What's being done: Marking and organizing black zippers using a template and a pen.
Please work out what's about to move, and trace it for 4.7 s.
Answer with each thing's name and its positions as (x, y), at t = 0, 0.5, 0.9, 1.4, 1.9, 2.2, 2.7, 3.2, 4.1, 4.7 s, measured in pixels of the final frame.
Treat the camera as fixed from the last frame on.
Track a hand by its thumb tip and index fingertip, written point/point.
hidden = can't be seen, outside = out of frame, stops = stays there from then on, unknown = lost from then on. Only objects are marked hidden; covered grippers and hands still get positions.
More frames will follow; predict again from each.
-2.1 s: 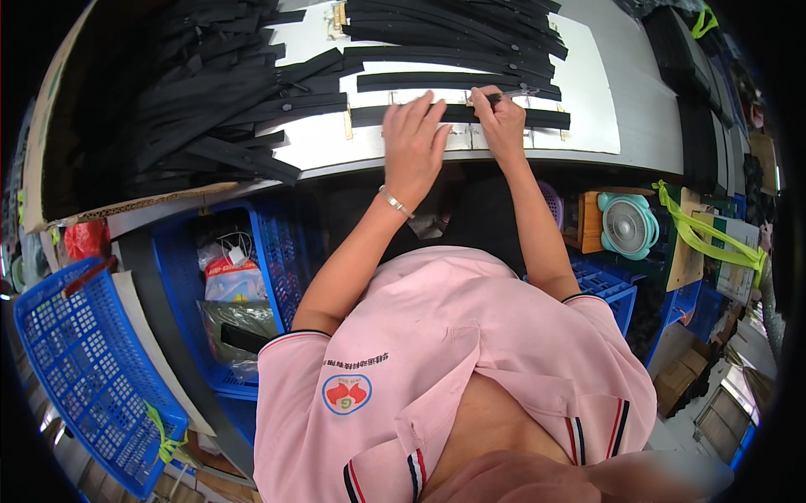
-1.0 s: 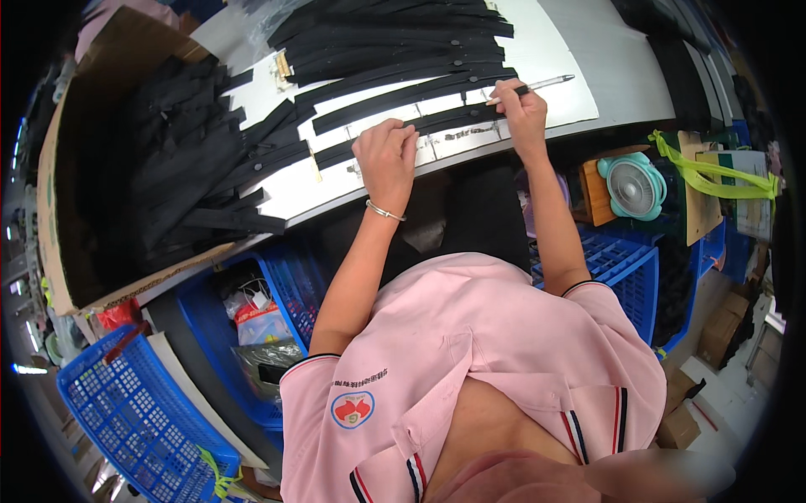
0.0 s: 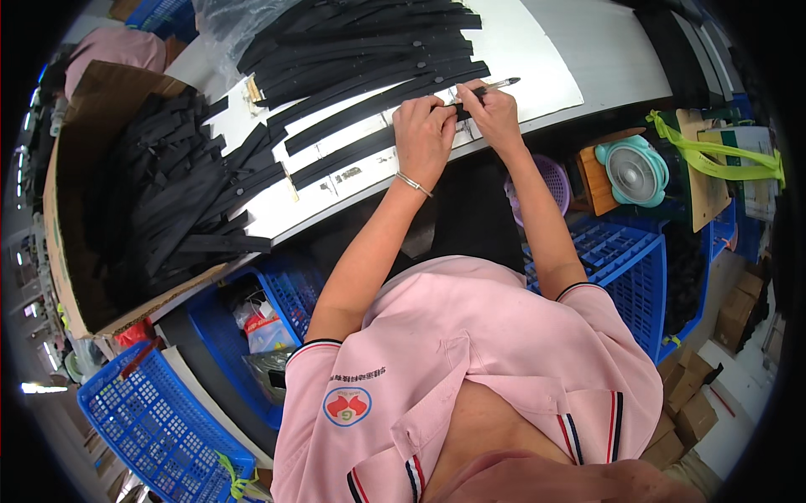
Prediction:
pen with black grip: (484, 91) (481, 88) (509, 83) (518, 83) (511, 84) (511, 94) (504, 147) (508, 144) (361, 122) (357, 127)
black zipper: (385, 138) (383, 138) (391, 128) (379, 92) stops
black zipper: hidden hidden hidden hidden (222, 186) (354, 150) (389, 135) stops
left hand: (452, 118)/(451, 113) (450, 116)/(449, 110) (430, 134)/(417, 113) (369, 105)/(359, 89) (251, 141)/(250, 139) (386, 133)/(386, 125) (392, 141)/(386, 121) (348, 188)/(321, 164) stops
right hand: (460, 87)/(461, 95) (457, 95)/(460, 101) (478, 79)/(472, 88) (486, 74)/(479, 81) (480, 76)/(475, 85) (478, 79)/(473, 74) (487, 121)/(485, 104) (496, 117)/(491, 102) (334, 143)/(340, 145) (335, 149)/(342, 146)

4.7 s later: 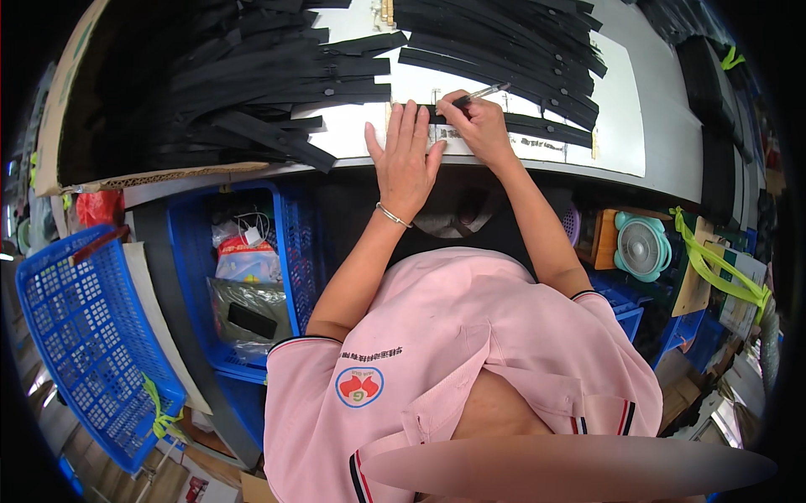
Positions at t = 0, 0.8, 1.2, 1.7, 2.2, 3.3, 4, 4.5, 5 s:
pen with black grip: (472, 97) (545, 110) (541, 110) (533, 111) (531, 111) (584, 125) (584, 125) (600, 128) (605, 134)
black zipper: (495, 121) (503, 119) (511, 119) (520, 122) (521, 119) (535, 124) (530, 126) (504, 121) (491, 79)
left hand: (440, 144)/(424, 111) (436, 145)/(423, 110) (435, 145)/(421, 110) (495, 127)/(495, 117) (494, 127)/(493, 121) (551, 139)/(553, 133) (551, 139)/(552, 132) (549, 144)/(555, 130) (533, 108)/(535, 84)
right hand: (443, 104)/(446, 105) (507, 105)/(502, 107) (513, 106)/(512, 110) (509, 106)/(509, 112) (508, 115)/(509, 119) (565, 117)/(562, 120) (563, 126)/(559, 129) (574, 125)/(569, 130) (584, 123)/(577, 122)

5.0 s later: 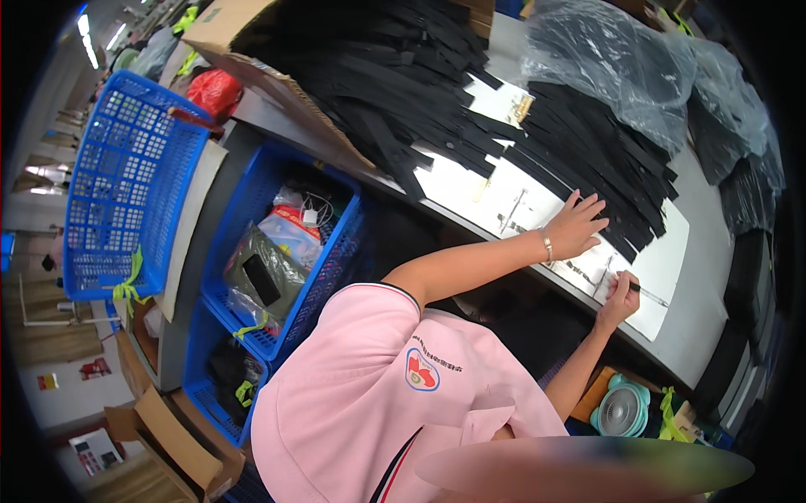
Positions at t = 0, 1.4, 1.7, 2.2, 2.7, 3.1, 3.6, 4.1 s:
pen with black grip: (639, 289) (598, 275) (542, 257) (572, 269) (607, 299) (607, 301) (607, 302) (602, 266)
black zipper: hidden (495, 190) (498, 190) (519, 196) (567, 221) (566, 228) (566, 230) (556, 233)
left hand: (591, 242)/(602, 222) (546, 229)/(558, 216) (549, 233)/(564, 206) (547, 235)/(557, 215) (544, 223)/(546, 197) (521, 230)/(518, 197) (508, 221)/(502, 190) (497, 225)/(500, 197)
right hand: (626, 273)/(621, 271) (606, 257)/(613, 245) (554, 249)/(557, 227) (580, 258)/(591, 241) (616, 288)/(630, 277) (616, 289)/(630, 278) (617, 290)/(629, 279) (588, 245)/(586, 232)

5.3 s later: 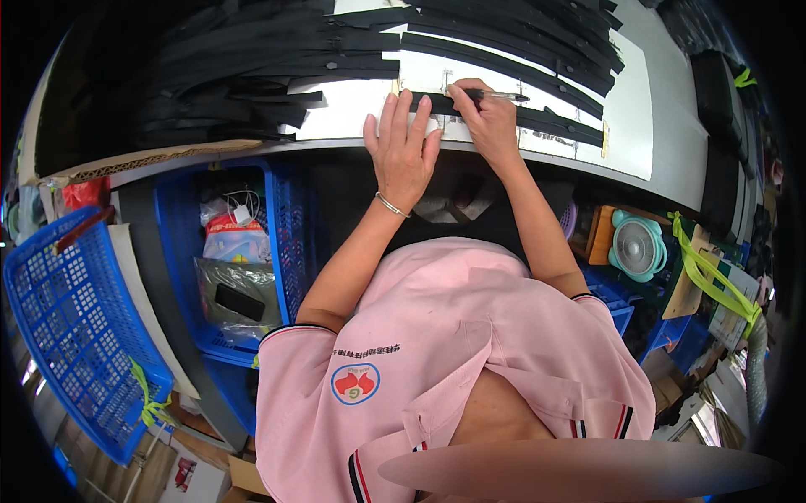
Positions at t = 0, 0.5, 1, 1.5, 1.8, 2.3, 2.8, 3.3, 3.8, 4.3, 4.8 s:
pen with black grip: (486, 94) (481, 98) (554, 108) (550, 109) (547, 110) (543, 110) (613, 129) (600, 128) (593, 127) (590, 126) (613, 145)
black zipper: (509, 114) (506, 114) (499, 114) (507, 116) (505, 117) (505, 114) (502, 116) (497, 115) (494, 113) (490, 109) (503, 44)
left hand: (434, 133)/(427, 101) (433, 134)/(425, 100) (426, 133)/(420, 103) (498, 152)/(501, 116) (498, 151)/(501, 120) (495, 149)/(500, 120) (488, 149)/(496, 119) (560, 135)/(562, 123) (557, 132)/(559, 123) (555, 129)/(558, 121) (561, 78)/(564, 41)
right hand: (452, 91)/(454, 95) (446, 101)/(448, 106) (524, 98)/(517, 102) (526, 98)/(522, 103) (522, 101)/(520, 105) (519, 109)/(519, 115) (587, 119)/(579, 122) (580, 116)/(574, 117) (576, 114)/(570, 118) (571, 121)/(567, 126) (591, 129)/(583, 131)

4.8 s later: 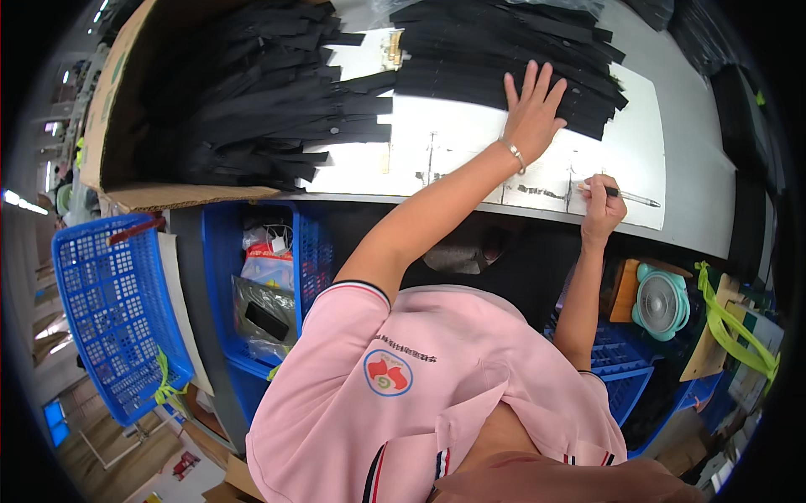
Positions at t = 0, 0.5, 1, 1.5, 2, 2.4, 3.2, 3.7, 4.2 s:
pen with black grip: (618, 194) (620, 190) (619, 186) (536, 221) (593, 231) (592, 227) (482, 144) (480, 147) (525, 155)
black zipper: (309, 135) (309, 135) (312, 136) (435, 154) (496, 165) (492, 165) (477, 166) stops
left hand: (564, 125)/(563, 86) (446, 139)/(465, 109) (413, 140)/(413, 127) (517, 194)/(517, 155) (464, 192)/(447, 150) (449, 193)/(424, 152) (454, 194)/(429, 153) unknown
right hand: (594, 178)/(587, 181) (599, 174)/(592, 174) (596, 170)/(591, 166) (533, 192)/(537, 171) (589, 202)/(598, 185) (590, 197)/(599, 180) (448, 141)/(452, 143) (448, 150)/(448, 153) (492, 147)/(486, 152)

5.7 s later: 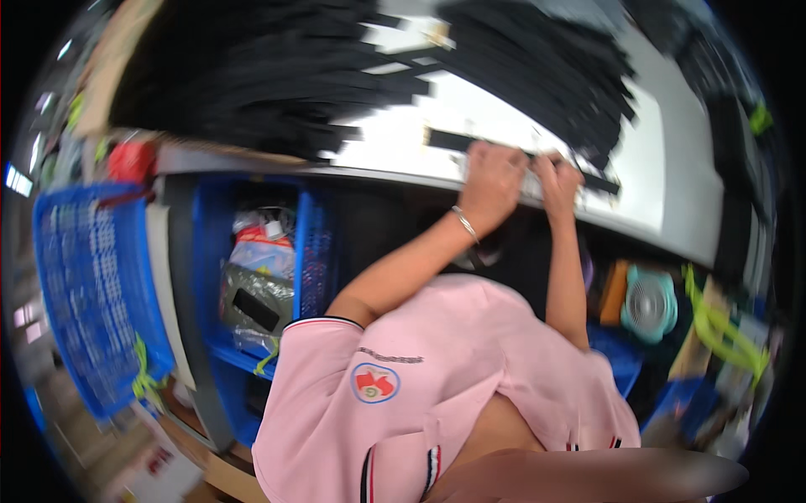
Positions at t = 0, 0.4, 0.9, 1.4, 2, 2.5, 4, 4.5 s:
pen with black grip: (560, 163) (584, 185) (597, 215) (596, 219) (611, 223) (608, 183) (624, 197) (620, 192)
black zipper: (526, 158) (527, 155) (528, 149) (524, 149) (519, 158) (515, 158) (531, 110) (531, 110)
left hand: (521, 175)/(526, 163) (525, 172)/(527, 161) (525, 167)/(527, 159) (557, 175)/(558, 165) (573, 179)/(575, 172) (572, 180)/(575, 173) (541, 126)/(549, 98) (392, 91)/(389, 82)
right hand: (541, 156)/(538, 162) (577, 169)/(582, 154) (600, 189)/(609, 176) (599, 194)/(608, 181) (608, 192)/(614, 179) (591, 170)/(587, 173) (604, 180)/(596, 182) (600, 175)/(594, 176)

